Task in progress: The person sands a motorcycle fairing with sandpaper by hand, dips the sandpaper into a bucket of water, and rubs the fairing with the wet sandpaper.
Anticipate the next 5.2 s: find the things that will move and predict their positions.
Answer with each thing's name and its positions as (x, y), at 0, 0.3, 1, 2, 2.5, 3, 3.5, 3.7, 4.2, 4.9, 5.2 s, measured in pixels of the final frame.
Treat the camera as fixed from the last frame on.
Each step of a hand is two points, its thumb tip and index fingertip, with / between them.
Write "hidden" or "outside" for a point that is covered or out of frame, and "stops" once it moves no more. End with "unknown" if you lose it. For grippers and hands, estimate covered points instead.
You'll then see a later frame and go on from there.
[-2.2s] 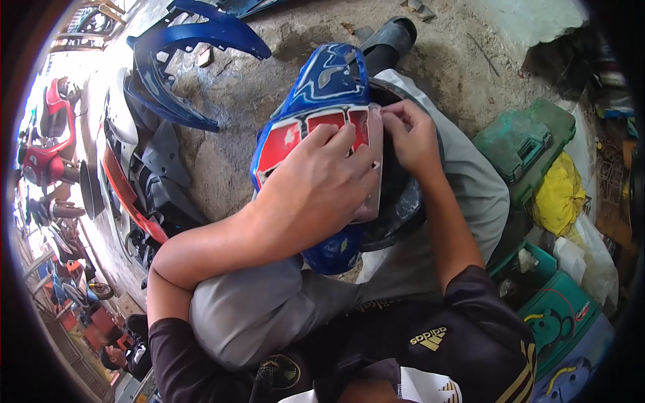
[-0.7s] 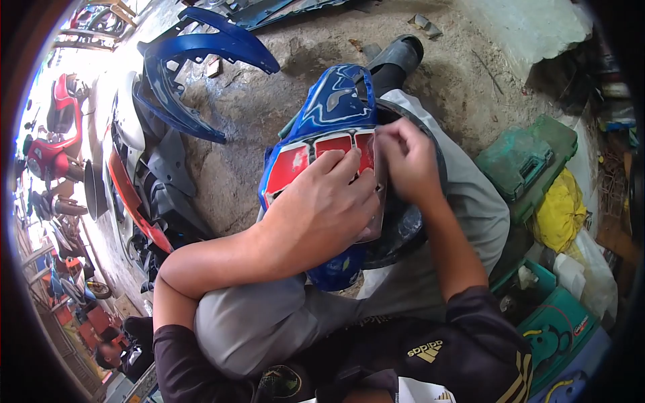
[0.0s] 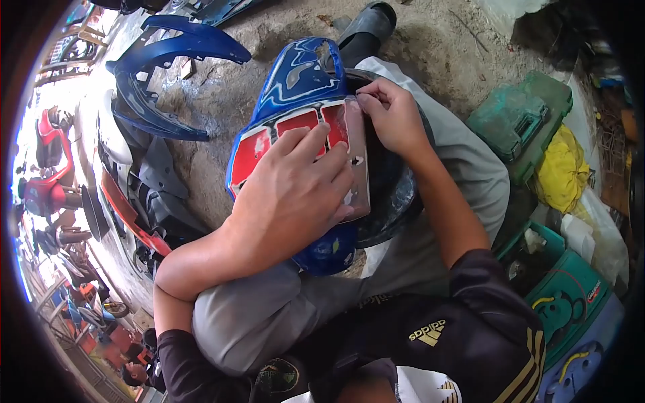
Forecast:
blue and red motorcycle fairing: (302, 143) (303, 142) (313, 165) (304, 191) (294, 202) (299, 192) (292, 189) (292, 184) (283, 184) (286, 177) (285, 173)
left hand: (333, 212)/(341, 170) (334, 212)/(342, 170) (342, 204)/(340, 175) (295, 183)/(238, 105) (239, 188)/(227, 117) (280, 190)/(279, 144) (294, 200)/(308, 167) (297, 203)/(311, 168) (306, 202)/(318, 161) stops
right hand: (355, 102)/(354, 101) (356, 104)/(353, 102) (378, 126)/(375, 123) (392, 156)/(388, 146) (374, 210)/(370, 188) (357, 194)/(354, 178) (365, 138)/(364, 128) (358, 129)/(358, 116) (365, 152)/(364, 151) (335, 115)/(334, 109) (350, 128)/(348, 126)

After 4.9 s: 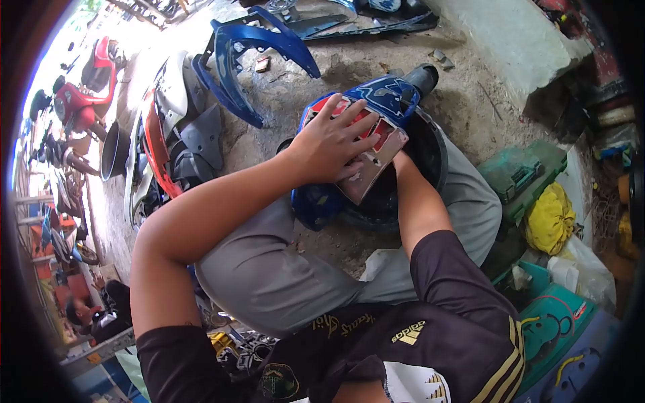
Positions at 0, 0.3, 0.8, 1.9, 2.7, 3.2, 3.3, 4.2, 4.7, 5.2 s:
small folded piece of sandpaper: hidden hidden (406, 165) (403, 161) hidden hidden hidden (406, 130) (404, 133) (411, 162)
right hand: (373, 140)/(373, 137) (382, 154)/(380, 153) (407, 160)/(407, 163) (395, 147)/(392, 150) (398, 161)/(400, 158) (375, 167)/(378, 173) (376, 167)/(378, 174) (390, 117)/(399, 131) (397, 127)/(396, 126) (406, 169)/(408, 161)

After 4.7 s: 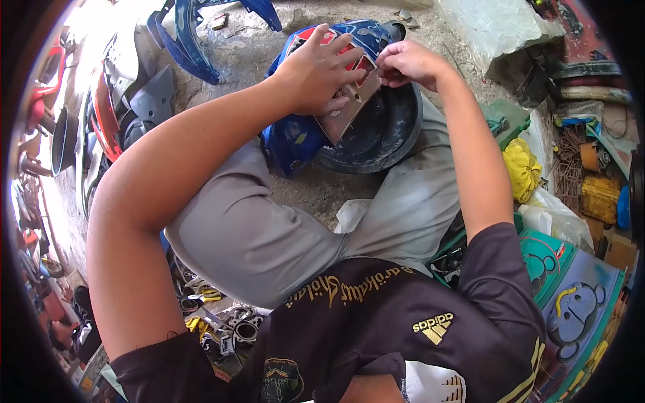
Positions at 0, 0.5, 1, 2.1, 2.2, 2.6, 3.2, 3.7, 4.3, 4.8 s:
blue and red motorcycle fairing: (322, 87) (324, 86) (325, 89) (333, 82) (331, 82) (331, 78) (333, 68) stops
small folded piece of sandpaper: (385, 73) (388, 104) (424, 97) (434, 66) (437, 65) (417, 71) (378, 78) (375, 81) (379, 74) (372, 83)
left hand: (343, 98)/(361, 70) (346, 96)/(361, 70) (343, 103)/(361, 72) (344, 102)/(364, 73) (344, 102)/(363, 73) (342, 100)/(361, 72) (339, 101)/(362, 73) (338, 102)/(363, 74) (332, 100)/(359, 71) (328, 101)/(352, 69)
right hand: (379, 65)/(376, 65) (384, 110)/(385, 103) (417, 104)/(416, 90) (424, 76)/(421, 64) (427, 76)/(424, 65) (403, 77)/(405, 68) (382, 84)/(382, 75) (384, 82)/(382, 74) (383, 78)/(382, 72) (378, 85)/(376, 77)

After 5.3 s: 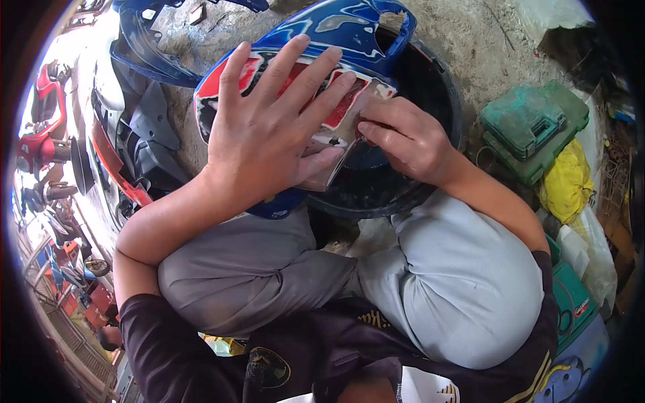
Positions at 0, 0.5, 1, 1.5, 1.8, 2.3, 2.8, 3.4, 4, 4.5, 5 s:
small folded piece of sandpaper: (361, 119) (355, 111) (353, 111) (370, 93) (380, 82) (378, 82) (396, 87) (405, 95) (391, 77) (379, 78) (382, 89)
left hand: (325, 148)/(349, 78) (318, 146)/(336, 74) (318, 145)/(334, 73) (319, 145)/(335, 80) stops
right hand: (380, 117)/(369, 109) (369, 116)/(361, 105) (366, 125)/(355, 114) (376, 112)/(367, 105) (387, 96)/(379, 87) (388, 88)/(380, 74) (387, 98)/(392, 69) (399, 104)/(399, 85) (391, 89)/(389, 65) (381, 85)/(383, 76) (379, 93)/(388, 89)

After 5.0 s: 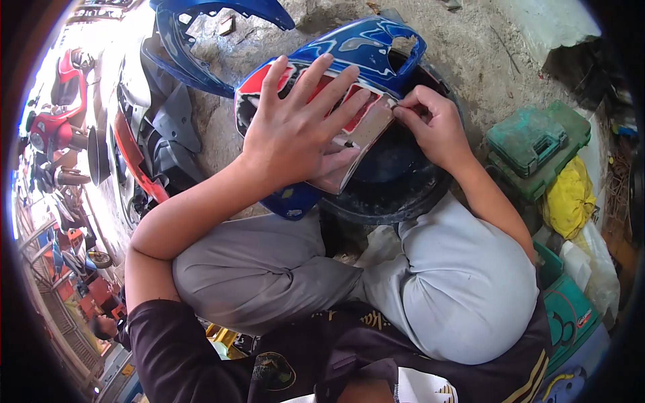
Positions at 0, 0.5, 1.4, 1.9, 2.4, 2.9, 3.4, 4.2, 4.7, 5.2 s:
small folded piece of sandpaper: (397, 106) (392, 102) (388, 98) (397, 106) (386, 97) (412, 133) hidden hidden hidden hidden
right hand: (394, 110)/(402, 107) (391, 105)/(400, 102) (387, 104)/(401, 104) (391, 104)/(404, 105) (387, 103)/(400, 102) (414, 140)/(405, 127) (339, 122)/(325, 101) (359, 124)/(348, 107) (353, 140)/(342, 126) (373, 157)/(367, 147)

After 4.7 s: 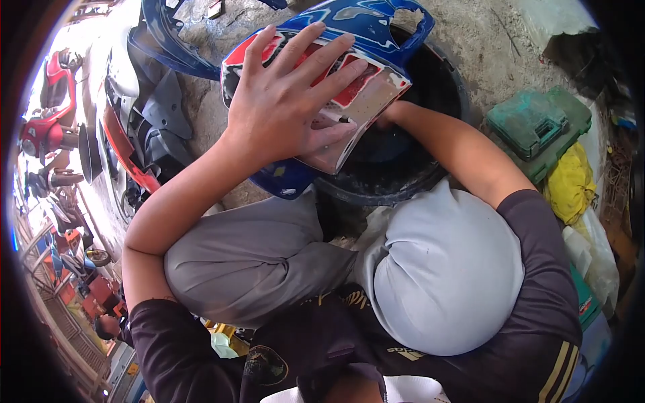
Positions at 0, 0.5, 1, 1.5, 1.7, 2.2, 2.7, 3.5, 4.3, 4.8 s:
larger red sandpaper piece: hidden hidden hidden hidden hidden (391, 131) (414, 117) (421, 116) (423, 101) (389, 82)
left hand: (347, 124)/(362, 64) (347, 123)/(363, 65) (345, 122)/(364, 64) (347, 123)/(361, 64) (346, 122)/(361, 64) (341, 121)/(362, 62) (344, 122)/(363, 63) (344, 122)/(362, 62) (347, 124)/(368, 70) (364, 118)/(352, 86)
right hand: (349, 120)/(338, 105) (371, 136)/(364, 127) (363, 146)/(358, 138) (369, 149)/(364, 142) (359, 144)/(353, 138) (387, 118)/(377, 116) (431, 101)/(407, 104) (408, 124)/(403, 94) (431, 103)/(421, 90) (399, 71)/(389, 52)

